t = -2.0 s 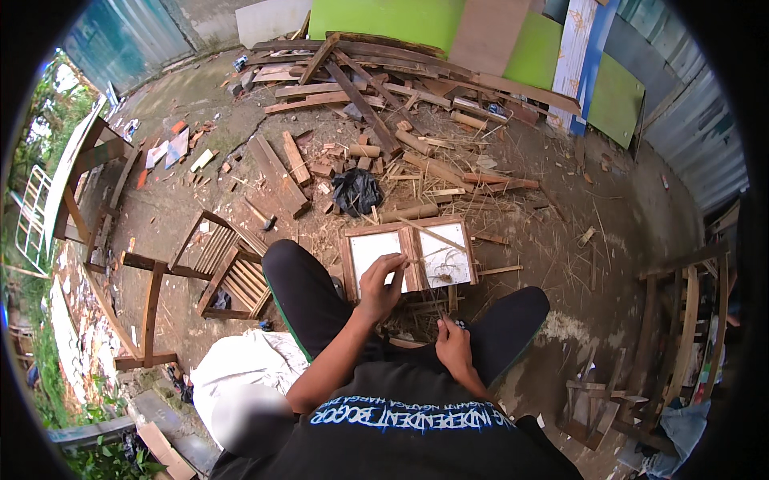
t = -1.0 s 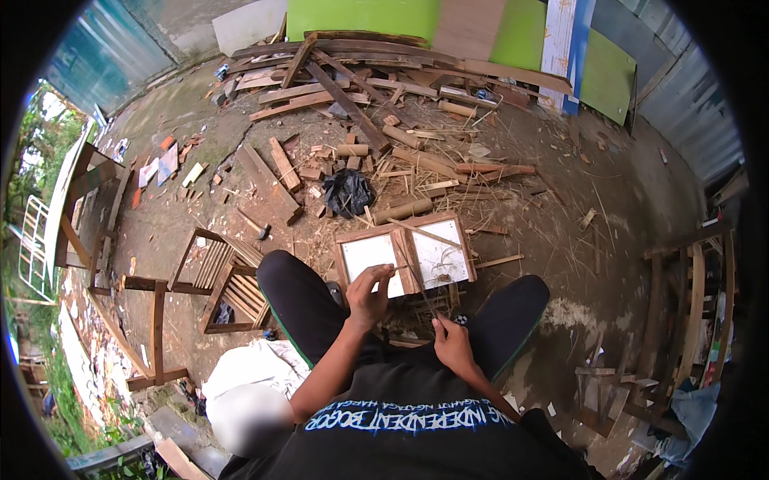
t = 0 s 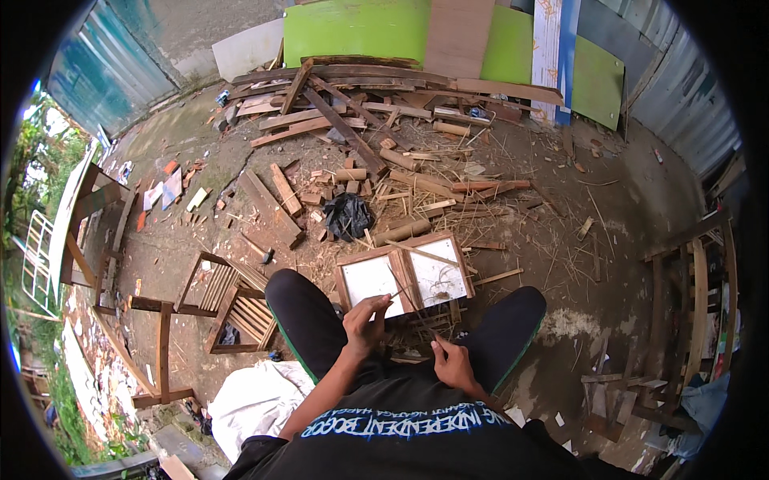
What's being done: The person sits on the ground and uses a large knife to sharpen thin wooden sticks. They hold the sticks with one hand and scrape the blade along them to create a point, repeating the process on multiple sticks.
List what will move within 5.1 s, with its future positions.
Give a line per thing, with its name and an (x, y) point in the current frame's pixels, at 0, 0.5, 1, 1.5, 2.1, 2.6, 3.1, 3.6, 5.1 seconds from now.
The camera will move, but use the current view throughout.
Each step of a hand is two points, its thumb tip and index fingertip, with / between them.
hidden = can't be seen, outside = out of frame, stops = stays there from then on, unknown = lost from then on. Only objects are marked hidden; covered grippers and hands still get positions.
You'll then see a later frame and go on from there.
large knife with wooden handle: (422, 319) (433, 309) (534, 244) (598, 238) (597, 232) (587, 212) (432, 255) (424, 249) (410, 291)
thin wooden stick: (399, 292) (393, 286) (443, 227) (485, 232) (485, 236) (490, 259) (492, 224) (472, 228) (402, 289)
left hand: (386, 302)/(388, 296) (366, 290)/(363, 286) (369, 216)/(369, 211) (409, 215)/(409, 198) (406, 231)/(415, 217) (436, 276)/(434, 296) (447, 264)/(454, 279) (434, 277)/(435, 299) (390, 308)/(389, 330)
right hand: (437, 341)/(436, 334) (443, 333)/(444, 330) (515, 270)/(500, 266) (564, 250)/(557, 246) (558, 247)/(556, 237) (554, 240)/(549, 228) (465, 298)/(470, 284) (469, 277)/(477, 260) (421, 314)/(426, 319)

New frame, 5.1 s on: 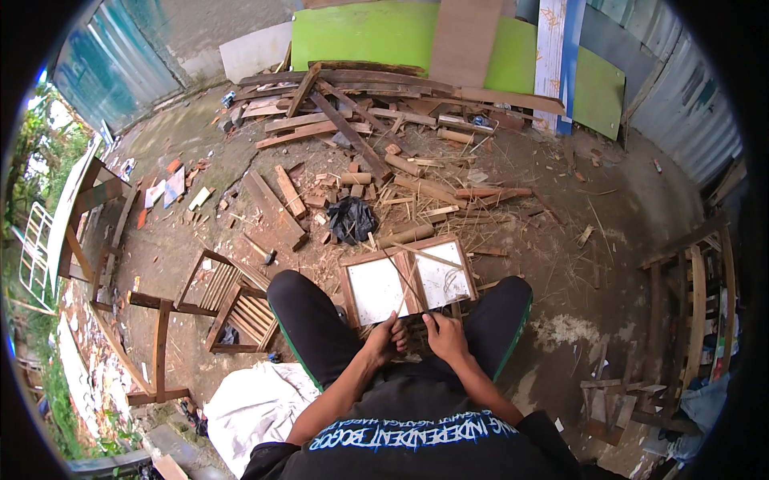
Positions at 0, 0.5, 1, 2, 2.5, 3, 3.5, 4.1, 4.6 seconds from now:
large knife with wooden handle: (413, 293) (394, 294) (393, 299) (395, 303) (437, 253) (370, 284) (370, 282) (526, 229) (368, 294)
thin wooden stick: (405, 290) (414, 285) (412, 288) (408, 303) (394, 295) (407, 262) (415, 258) (398, 274) (418, 263)
left hand: (393, 309)/(392, 331) (401, 303)/(409, 314) (400, 306)/(401, 315) (394, 318)/(396, 326) (376, 321)/(378, 334) (386, 298)/(393, 303) (386, 299)/(394, 301) (372, 315)/(387, 296) (388, 310)/(400, 302)
right hand: (425, 315)/(430, 321) (415, 312)/(424, 305) (413, 315)/(421, 310) (414, 319)/(423, 315) (446, 273)/(451, 272) (408, 305)/(412, 292) (413, 300)/(414, 286) (520, 244)/(522, 240) (412, 317)/(413, 303)

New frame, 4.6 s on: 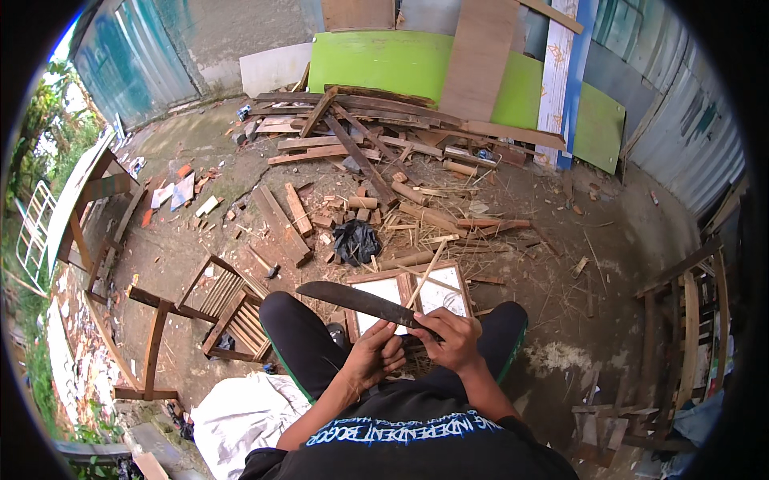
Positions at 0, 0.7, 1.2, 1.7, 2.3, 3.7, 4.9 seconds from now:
large knife with wooden handle: (375, 307) (548, 235) (501, 236) (486, 271) (467, 263) (408, 262) (359, 311)
thin wooden stick: (422, 282) (402, 292) (427, 289) (395, 273) (405, 253) (416, 290) (385, 291)
left hand: (392, 324)/(403, 317) (375, 328)/(385, 316) (385, 311)/(393, 305) (373, 283)/(389, 272) (400, 287)/(408, 291) (394, 322)/(404, 308) (367, 323)/(379, 308)
right hand: (414, 330)/(416, 317) (537, 257)/(529, 256) (476, 262)/(469, 260) (458, 280)/(456, 287) (459, 299)/(443, 293) (440, 297)/(442, 284) (401, 339)/(399, 322)

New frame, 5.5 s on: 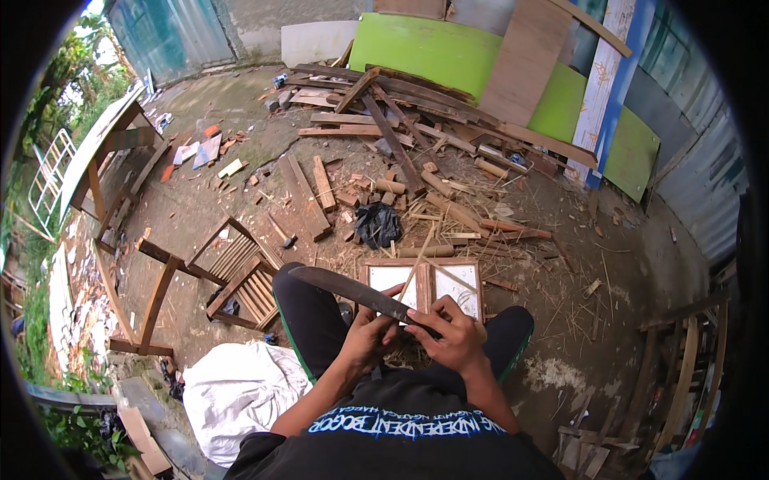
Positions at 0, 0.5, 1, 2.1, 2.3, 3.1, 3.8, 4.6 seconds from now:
large knife with wooden handle: (368, 298) (376, 295) (521, 234) (393, 282) (406, 263) (424, 257) (416, 271) (416, 265)
thin wooden stick: (413, 270) (422, 268) (401, 328) (423, 279) (421, 284) (423, 292) (421, 287) (425, 292)
left hand: (392, 307)/(400, 286) (395, 310)/(408, 290) (389, 337)/(407, 320) (400, 318)/(408, 303) (400, 318)/(408, 302) (400, 325)/(408, 310) (399, 322)/(410, 310) (400, 329)/(408, 315)
right hand: (411, 330)/(411, 312) (418, 322)/(419, 304) (517, 264)/(520, 259) (432, 315)/(435, 299) (438, 304)/(441, 289) (451, 296)/(455, 283) (453, 306)/(458, 290) (451, 296)/(454, 281)

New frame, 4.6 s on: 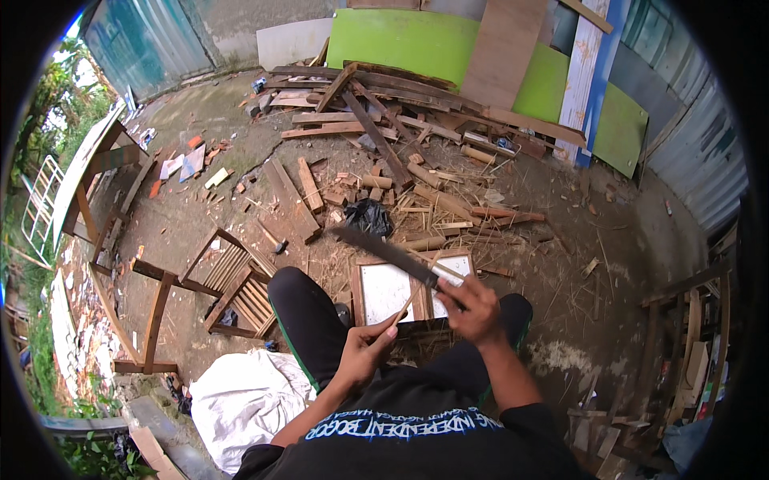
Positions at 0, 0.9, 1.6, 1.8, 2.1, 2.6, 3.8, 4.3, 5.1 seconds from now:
large knife with wooden handle: (405, 263) (473, 254) (491, 276) (479, 271) (400, 278) (390, 276) (418, 250) (477, 251) (430, 299)
thin wooden stick: (417, 289) (427, 292) (406, 276) (403, 249) (418, 250) (417, 265) (411, 293) (388, 281) (405, 285)
left hand: (394, 329)/(402, 314) (397, 317)/(405, 318) (421, 295)/(426, 285) (414, 280)/(419, 284) (404, 287)/(410, 290) (396, 299)/(401, 306) (396, 316)/(401, 326) (375, 312)/(377, 308) (394, 290)/(393, 274)
right hand: (443, 291)/(445, 276) (453, 288)/(452, 279) (456, 291)/(458, 298) (453, 298)/(448, 301) (432, 308)/(436, 284) (428, 303)/(430, 295) (443, 290)/(446, 284) (481, 274)/(480, 274) (433, 325)/(430, 327)

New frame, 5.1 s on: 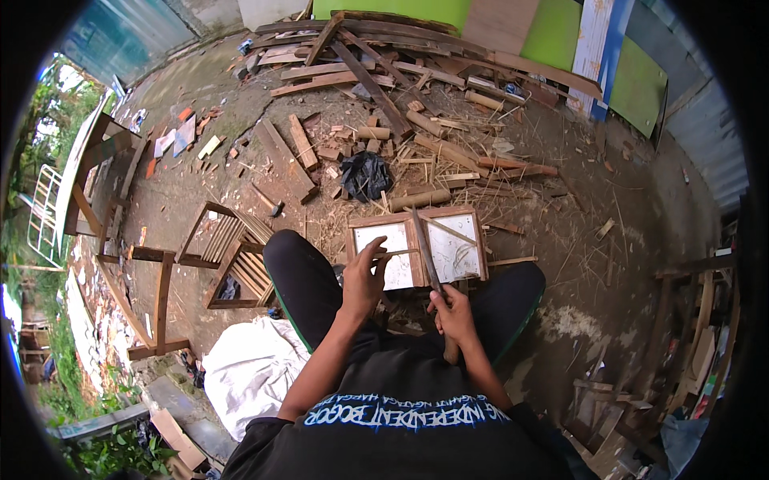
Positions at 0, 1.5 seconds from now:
large knife with wooden handle: (429, 264) (405, 275)
left hand: (386, 258)/(385, 240) (379, 262)/(376, 260)
right hand: (432, 293)/(429, 294) (423, 307)/(421, 290)

